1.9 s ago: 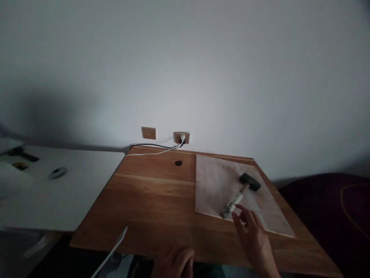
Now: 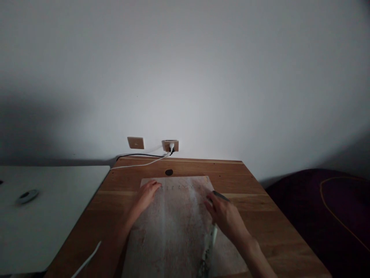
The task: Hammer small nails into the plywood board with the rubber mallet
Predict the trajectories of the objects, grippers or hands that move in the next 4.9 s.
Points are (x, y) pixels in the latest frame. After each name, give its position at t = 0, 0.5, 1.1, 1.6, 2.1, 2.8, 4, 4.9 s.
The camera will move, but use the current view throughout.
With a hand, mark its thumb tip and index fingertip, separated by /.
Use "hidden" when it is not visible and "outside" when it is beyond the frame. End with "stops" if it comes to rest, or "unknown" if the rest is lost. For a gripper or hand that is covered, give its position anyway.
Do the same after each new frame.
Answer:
left hand: (155, 189)/(163, 188) (159, 187)/(163, 187) (164, 185)/(163, 188) (169, 191)/(173, 185) (170, 186)/(171, 189) (171, 186)/(173, 190) (169, 186)/(172, 190) (174, 182)/(172, 185)

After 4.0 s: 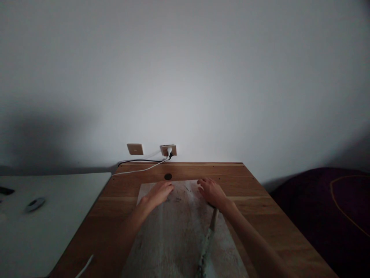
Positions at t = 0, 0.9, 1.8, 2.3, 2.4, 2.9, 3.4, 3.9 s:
bunch of small nails: hidden hidden (174, 204) (175, 217) (175, 220) stops
left hand: (168, 191)/(171, 195) (172, 187)/(171, 190) (171, 222)/(174, 214) (167, 211)/(170, 214) (169, 219)/(171, 221) (170, 223)/(172, 225) stops
right hand: (200, 188)/(197, 186) (184, 195)/(181, 197) (181, 219)/(176, 217) (182, 216)/(178, 220) (183, 219)/(179, 225) (177, 222)/(173, 226) (179, 223)/(174, 228) (179, 224)/(173, 225)

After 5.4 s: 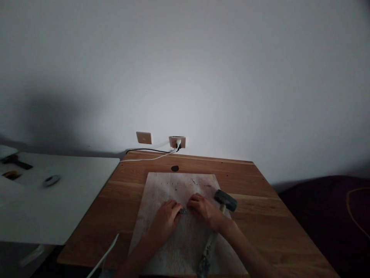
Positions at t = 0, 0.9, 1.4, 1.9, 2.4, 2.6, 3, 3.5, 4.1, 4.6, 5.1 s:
left hand: (179, 213)/(183, 213) (180, 212)/(181, 215) (180, 210)/(181, 214) (173, 190)/(178, 190) (172, 203)/(175, 208) (174, 206)/(176, 211) (174, 207)/(177, 212) (176, 209)/(178, 214) stops
right hand: (192, 209)/(188, 213) (186, 208)/(179, 214) (187, 212)/(182, 217) (197, 186)/(188, 184) (192, 204)/(187, 208) (194, 209)/(189, 215) (192, 210)/(185, 216) (189, 210)/(184, 215) (188, 211)/(183, 216) (211, 183)/(206, 185) (193, 208)/(185, 210)

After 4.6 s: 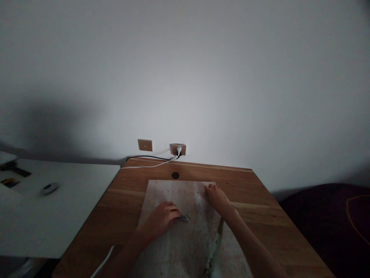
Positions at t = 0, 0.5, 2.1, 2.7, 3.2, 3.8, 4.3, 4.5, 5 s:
plywood board: (184, 225) (184, 225) (184, 226) (182, 225) (141, 223) (122, 223) (125, 220) stops
rubber mallet: (220, 228) (220, 228) (211, 223) (154, 214) stops
left hand: (180, 218)/(183, 221) (179, 216)/(181, 223) outside/(188, 254) outside/(187, 252) (130, 268)/(138, 241) (89, 255)/(93, 238) (83, 250)/(86, 234) (84, 246)/(82, 230) (85, 242)/(82, 229)
right hand: (211, 191)/(206, 193) (194, 217)/(186, 219) (208, 221)/(207, 224) (229, 239)/(224, 229) (184, 232)/(181, 223) (168, 228)/(168, 218) stops

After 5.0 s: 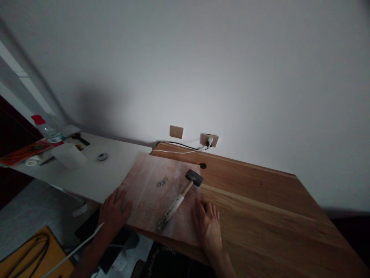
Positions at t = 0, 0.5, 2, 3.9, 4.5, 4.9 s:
plywood board: (160, 192) (188, 201) (228, 212) (233, 210) (227, 209) (224, 210)
rubber mallet: (183, 194) (183, 194) (183, 194) (183, 194) (183, 194) (248, 220)
left hand: (128, 201)/(125, 191) (149, 205)/(148, 195) (204, 201)/(205, 204) unknown
right hand: (195, 209)/(194, 201) (224, 222)/(219, 211) (276, 245)/(272, 235) (277, 245)/(274, 235) (271, 234)/(266, 227) (248, 236)/(251, 246)

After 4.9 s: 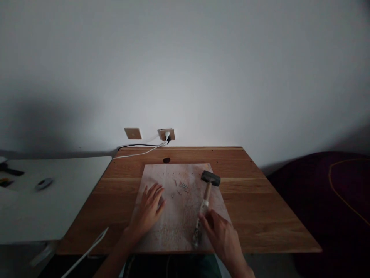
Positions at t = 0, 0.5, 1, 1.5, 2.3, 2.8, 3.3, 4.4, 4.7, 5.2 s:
rubber mallet: (206, 199) (220, 198) (212, 197) (207, 191) (205, 192) (207, 194) (205, 195) (198, 196) stops
left hand: (164, 201)/(166, 190) (169, 195)/(170, 188) (168, 194)/(169, 188) (168, 195)/(169, 189) (174, 202)/(173, 185) (174, 201)/(173, 183) (169, 201)/(166, 182) (160, 198)/(159, 183) (158, 194)/(159, 185) (153, 198)/(158, 195)
right hand: (203, 214)/(208, 221) (228, 215)/(221, 218) (243, 212)/(217, 200) (234, 199)/(209, 188) (208, 192)/(202, 187) (211, 196)/(202, 200) (206, 201)/(202, 207) unknown

